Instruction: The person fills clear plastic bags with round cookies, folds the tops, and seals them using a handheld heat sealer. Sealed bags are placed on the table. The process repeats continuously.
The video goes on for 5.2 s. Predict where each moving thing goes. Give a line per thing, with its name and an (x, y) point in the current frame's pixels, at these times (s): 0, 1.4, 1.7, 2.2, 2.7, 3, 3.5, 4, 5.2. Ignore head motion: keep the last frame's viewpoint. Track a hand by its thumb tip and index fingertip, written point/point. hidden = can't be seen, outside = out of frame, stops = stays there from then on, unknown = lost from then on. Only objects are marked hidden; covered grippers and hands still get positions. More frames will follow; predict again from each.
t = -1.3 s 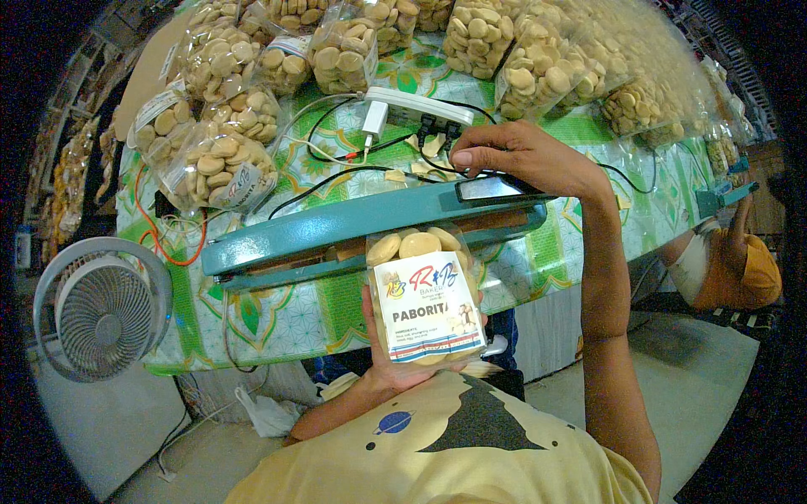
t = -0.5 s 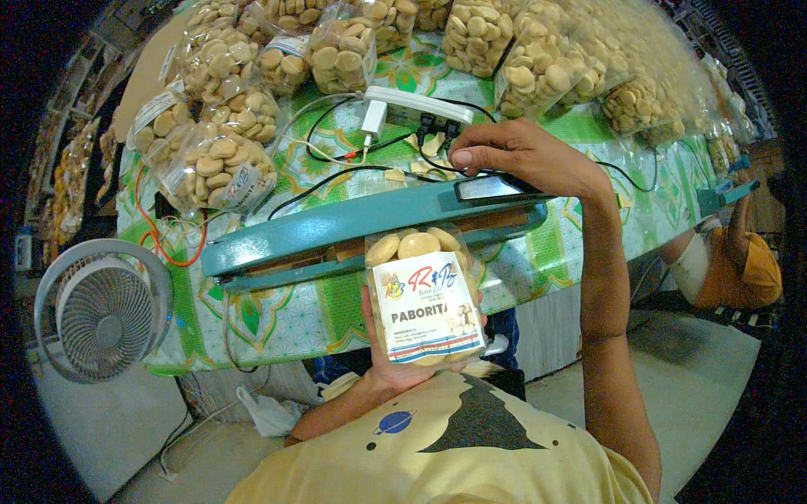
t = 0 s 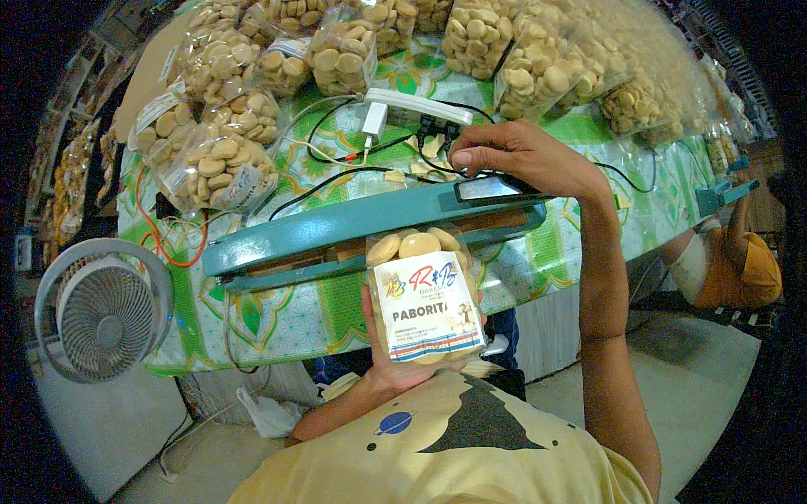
clear bag of round cookies: (424, 295) (407, 318) (411, 302) (410, 302) (224, 21) outside stops
clear bag of round cookies: (477, 38) (477, 38) (477, 38) (477, 38) (477, 38) (477, 38) (474, 36) hidden (385, 257)
teal heat sealer: (376, 223) (380, 196) stops
left hand: (358, 282)/(448, 263) (379, 387)/(380, 262) (399, 320)/(390, 311) (419, 359)/(370, 267) (151, 46)/(191, 22) unknown
right hand: (458, 161)/(462, 167) (419, 360)/(413, 343) (432, 322)/(429, 312) (465, 278)/(466, 278) (442, 291)/(444, 287) (438, 294)/(440, 287) (440, 294)/(443, 288) (437, 291)/(438, 283) (383, 406)/(364, 247)

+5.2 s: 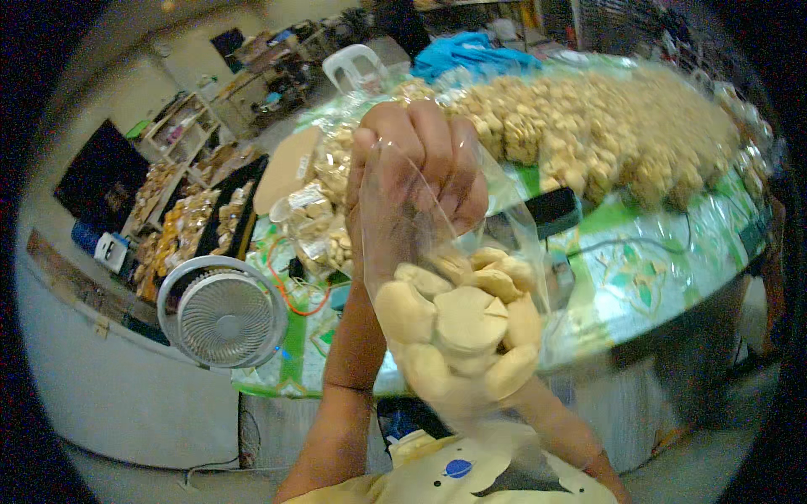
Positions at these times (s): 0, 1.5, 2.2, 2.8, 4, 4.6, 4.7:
clear bag of round cookies: (459, 315) (477, 325) (468, 345) (461, 350) (473, 346) (483, 344) (482, 343)
left hand: (392, 202)/(388, 191) (467, 331)/(482, 327) (454, 373)/(488, 350) (447, 390)/(483, 381) (458, 395)/(493, 384) (463, 375)/(490, 359) (466, 370)/(491, 358)
right hand: (440, 402)/(444, 299) (470, 377)/(511, 276) (467, 398)/(484, 306) (448, 400)/(470, 318) (461, 394)/(481, 318) (464, 388)/(487, 311) (467, 389)/(488, 311)

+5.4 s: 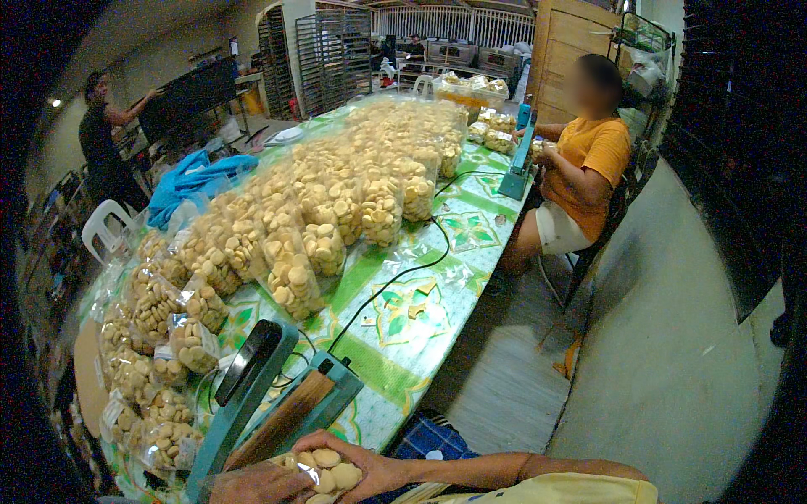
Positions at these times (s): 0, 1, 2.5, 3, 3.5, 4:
clear bag of round cookies: (313, 474) (285, 468) (310, 476) (313, 474) stops
left hand: (300, 503)/(306, 479) (318, 471)/(289, 452) (277, 486)/(275, 456) (245, 497)/(243, 478) (277, 467)/(278, 451) (273, 454)/(277, 456)
right hand: outside/(292, 449) outside/(295, 421) (350, 461)/(317, 424) (466, 498)/(470, 431) (325, 440)/(309, 432) (314, 428)/(311, 429)

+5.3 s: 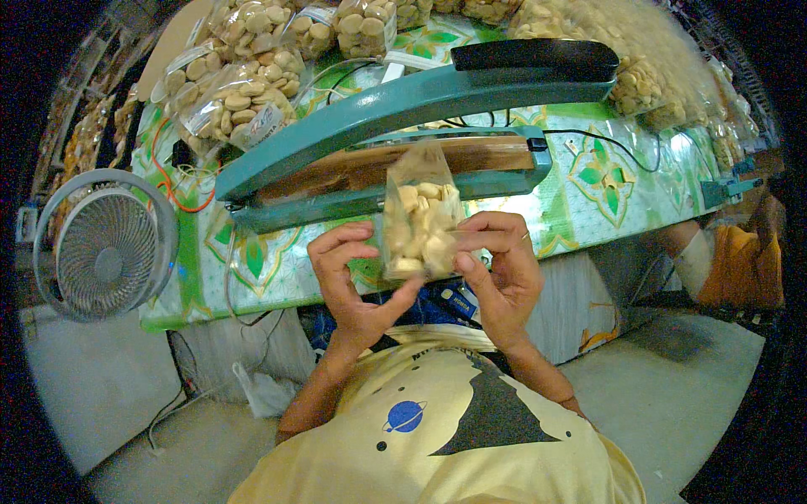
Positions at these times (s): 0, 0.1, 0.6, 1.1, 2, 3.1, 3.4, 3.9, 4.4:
clear bag of round cookies: (421, 224) (419, 226) (425, 224) (430, 231) (429, 225) (437, 241) (438, 240) (434, 234) (432, 230)
left hand: (417, 274)/(372, 247) (402, 279)/(361, 256) (413, 259)/(409, 238) (409, 235)/(409, 219) (392, 214)/(379, 203) (423, 274)/(427, 257) (409, 254)/(411, 240) (417, 244)/(420, 232) (418, 240)/(420, 227)
right hand: (453, 259)/(459, 244) (453, 260)/(458, 245) (458, 239)/(459, 229) (454, 230)/(456, 217) (464, 240)/(470, 221) (464, 251)/(473, 239) (469, 251)/(474, 240) (459, 247)/(463, 240) (456, 237)/(457, 228)

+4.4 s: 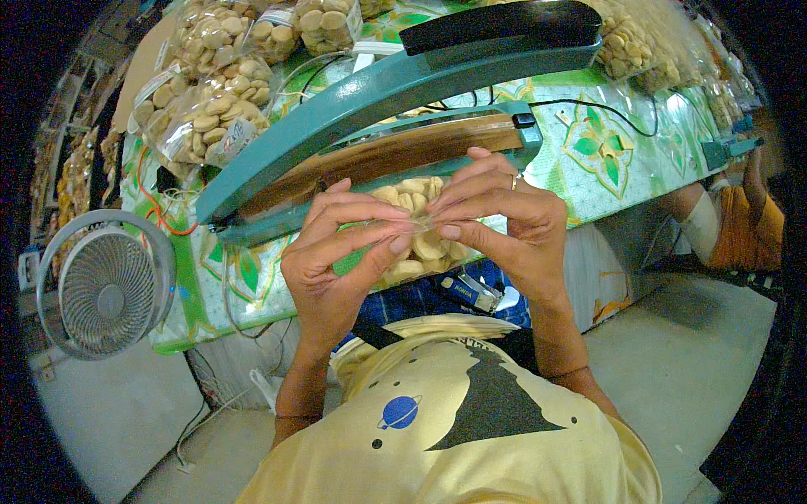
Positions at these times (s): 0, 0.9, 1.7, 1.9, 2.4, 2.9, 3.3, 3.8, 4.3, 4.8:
clear bag of round cookies: (416, 229) (414, 230) (417, 228) (413, 233) (413, 232) (411, 232) (412, 233) (407, 238) (399, 237) (412, 265)
left hand: (403, 241)/(402, 227) (401, 275)/(363, 261) (400, 234)/(397, 222) (392, 241)/(393, 229) (395, 242)/(394, 221) (384, 225)/(327, 209) (403, 225)/(353, 194) (378, 235)/(367, 220) (383, 226)/(380, 206) (388, 289)/(374, 245)
right hand: (442, 233)/(441, 225) (442, 227)/(449, 212) (443, 228)/(445, 209) (440, 232)/(444, 212) (436, 229)/(441, 215) (433, 226)/(441, 213) (434, 231)/(441, 215) (423, 234)/(414, 209) (416, 233)/(401, 214) (451, 287)/(434, 262)

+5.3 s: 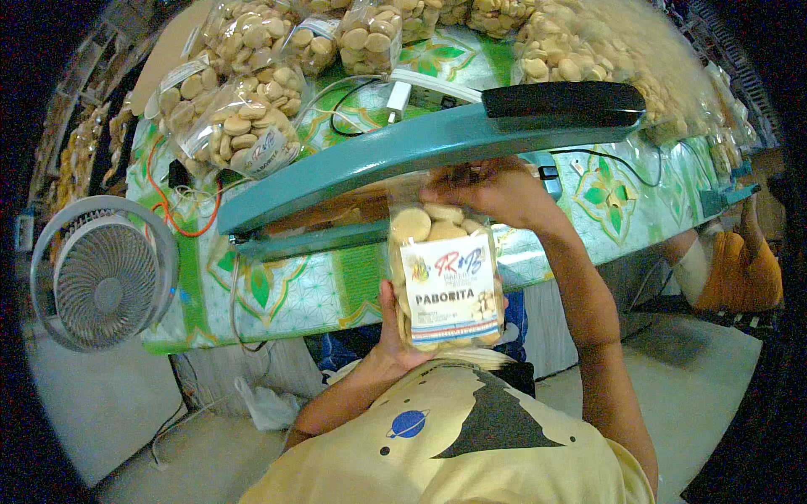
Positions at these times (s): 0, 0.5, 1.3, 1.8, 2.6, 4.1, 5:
clear bag of round cookies: (445, 275) (435, 264) (428, 261) (434, 272) (435, 275) (439, 287) (437, 278)
teal heat sealer: (403, 168) (403, 168) (417, 161) (401, 190) (398, 188) stops
left hand: (359, 280)/(473, 258) (363, 257)/(455, 238) (356, 265)/(447, 244) (362, 270)/(462, 258) (360, 269)/(461, 252) (370, 270)/(473, 264) (383, 260)/(460, 243)
right hand: (423, 204)/(433, 189) (436, 190)/(443, 167) (483, 86)/(500, 95) (470, 134)/(480, 146) (473, 136)/(480, 147) (476, 137)/(476, 143) (483, 129)/(484, 127)

